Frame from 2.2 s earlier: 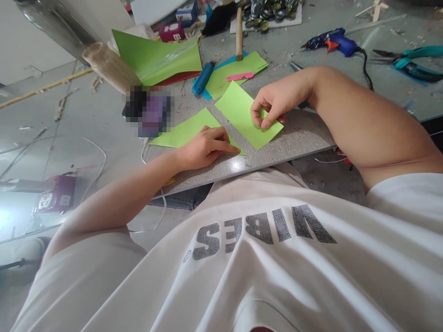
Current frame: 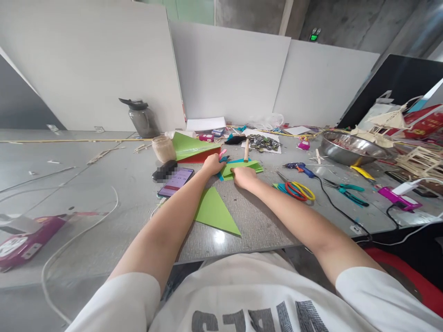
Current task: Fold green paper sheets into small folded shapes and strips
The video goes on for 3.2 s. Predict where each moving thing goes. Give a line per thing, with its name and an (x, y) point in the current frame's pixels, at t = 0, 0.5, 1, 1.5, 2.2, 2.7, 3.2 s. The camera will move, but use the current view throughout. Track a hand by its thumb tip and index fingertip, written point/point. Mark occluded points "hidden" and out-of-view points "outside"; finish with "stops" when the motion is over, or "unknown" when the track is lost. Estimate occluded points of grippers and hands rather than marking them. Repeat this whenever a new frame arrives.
green square paper sheet: (215, 212) (215, 212) (200, 208) (203, 204) (220, 199) (223, 190) (220, 187)

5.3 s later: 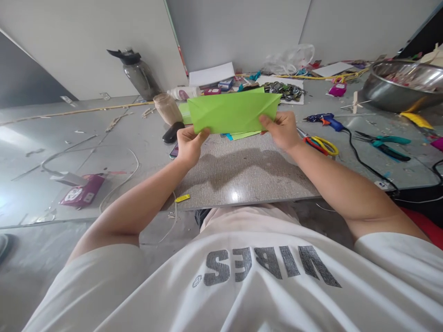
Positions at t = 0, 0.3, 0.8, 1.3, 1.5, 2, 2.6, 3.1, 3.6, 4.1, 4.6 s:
green square paper sheet: (233, 113) (232, 112) (229, 119) (229, 121) (226, 122) (229, 128) (239, 149) (238, 138) (238, 148) (248, 162) (251, 172)
left hand: (212, 124)/(200, 138) (208, 126)/(198, 136) (209, 134)/(202, 128) (209, 132)/(192, 132) (209, 132)/(191, 121) (209, 128)/(196, 121) (233, 160)/(222, 158) (234, 145)/(226, 149) (231, 148)/(229, 147) (241, 162)/(241, 149) (223, 154)/(226, 130)
right hand: (252, 117)/(256, 127) (250, 121)/(270, 128) (257, 113)/(260, 118) (253, 112)/(265, 122) (251, 118)/(266, 117) (254, 116)/(259, 122) (241, 122)/(260, 127) (240, 131)/(242, 127) (229, 143)/(237, 143) (242, 132)/(242, 138) (237, 142)/(235, 142)

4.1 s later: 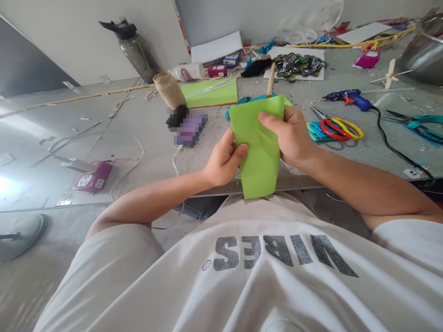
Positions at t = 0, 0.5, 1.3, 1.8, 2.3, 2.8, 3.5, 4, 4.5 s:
green square paper sheet: (258, 148) (262, 158) (264, 161) (262, 158) (260, 155) (260, 155) (258, 157) (253, 159) (251, 160)
left hand: (251, 147)/(250, 132) (231, 137)/(234, 110) (233, 142)/(239, 120) (233, 140)/(237, 119) (233, 133)/(234, 119) (234, 131)/(233, 121) (236, 131)/(232, 122) (231, 126)/(227, 118) (230, 125)/(226, 118)
right hand: (254, 111)/(252, 119) (247, 123)/(244, 124) (242, 137)/(243, 128) (240, 139)/(246, 125) (238, 136)/(250, 120) (242, 119)/(254, 122) (245, 111)/(258, 125) (255, 97)/(267, 123) (247, 105)/(271, 127)

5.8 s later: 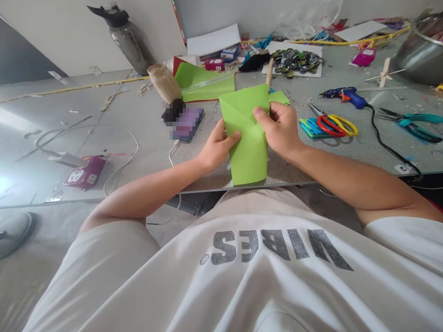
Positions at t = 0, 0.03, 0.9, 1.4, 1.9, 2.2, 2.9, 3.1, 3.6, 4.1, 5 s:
green square paper sheet: (246, 135) (246, 135) (247, 138) (244, 136) (242, 133) (237, 125) (238, 122) (241, 120) (239, 124) (229, 113) (234, 98)
left hand: (244, 131)/(239, 123) (244, 131)/(239, 123) (241, 127)/(242, 130) (236, 125)/(236, 132) (233, 121)/(234, 129) (227, 114)/(224, 128) (228, 119)/(230, 120) (233, 125)/(233, 117) (228, 123)/(230, 118) (214, 113)/(214, 108) (233, 128)/(226, 113)
right hand: (245, 105)/(268, 124) (245, 105)/(267, 123) (238, 118)/(245, 116) (243, 110)/(247, 122) (246, 109)/(249, 124) (244, 112)/(251, 128) (246, 119)/(248, 129) (247, 118)/(253, 129) (258, 109)/(258, 131) (246, 119)/(263, 138) (261, 111)/(262, 133)

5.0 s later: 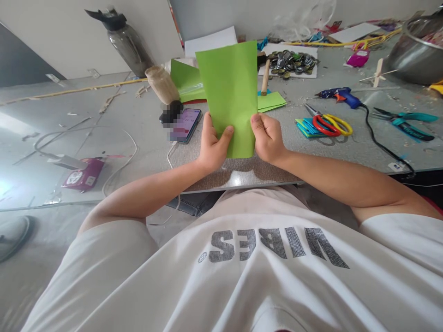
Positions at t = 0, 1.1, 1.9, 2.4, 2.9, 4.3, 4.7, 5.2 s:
green square paper sheet: (230, 100) (215, 84) (216, 94) (240, 84) (251, 81) (245, 134) (239, 148) (237, 153)
left hand: (230, 128)/(223, 114) (221, 123)/(211, 105) (221, 122)/(216, 105) (238, 129)/(233, 120) (250, 133)/(234, 139) (240, 126)/(228, 139) (233, 117)/(227, 127) (233, 114)/(222, 127)
right hand: (256, 112)/(259, 133) (243, 115)/(248, 137) (229, 136)/(233, 133) (236, 118)/(238, 117) (248, 107)/(245, 113) (236, 114)/(242, 115) (226, 132)/(232, 129) (236, 115)/(249, 132)

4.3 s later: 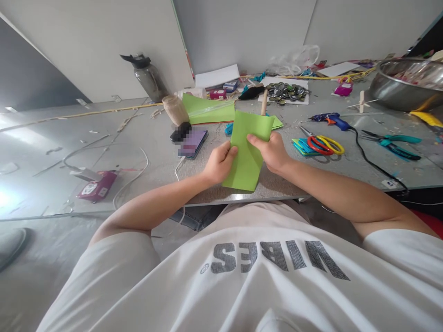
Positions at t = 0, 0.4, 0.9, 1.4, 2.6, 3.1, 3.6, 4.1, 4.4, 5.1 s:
green square paper sheet: (246, 151) (241, 164) (239, 168) (239, 167) (233, 159) (231, 154) (229, 141) (224, 131) (221, 126) (210, 119)
left hand: (242, 144)/(232, 156) (236, 137)/(231, 144) (236, 135)/(226, 144) (234, 136)/(227, 144) (220, 130)/(218, 136) (214, 126)/(213, 131) (219, 129)/(216, 132) (217, 129)/(212, 127) (215, 129)/(208, 125) (207, 126)/(200, 119)
right hand: (239, 135)/(244, 135) (230, 150)/(235, 147) (239, 136)/(250, 150) (253, 126)/(258, 146) (244, 138)/(258, 150) (233, 145)/(255, 156) (234, 140)/(255, 153) (230, 146)/(251, 156) (231, 148)/(249, 155) (231, 150)/(251, 157)

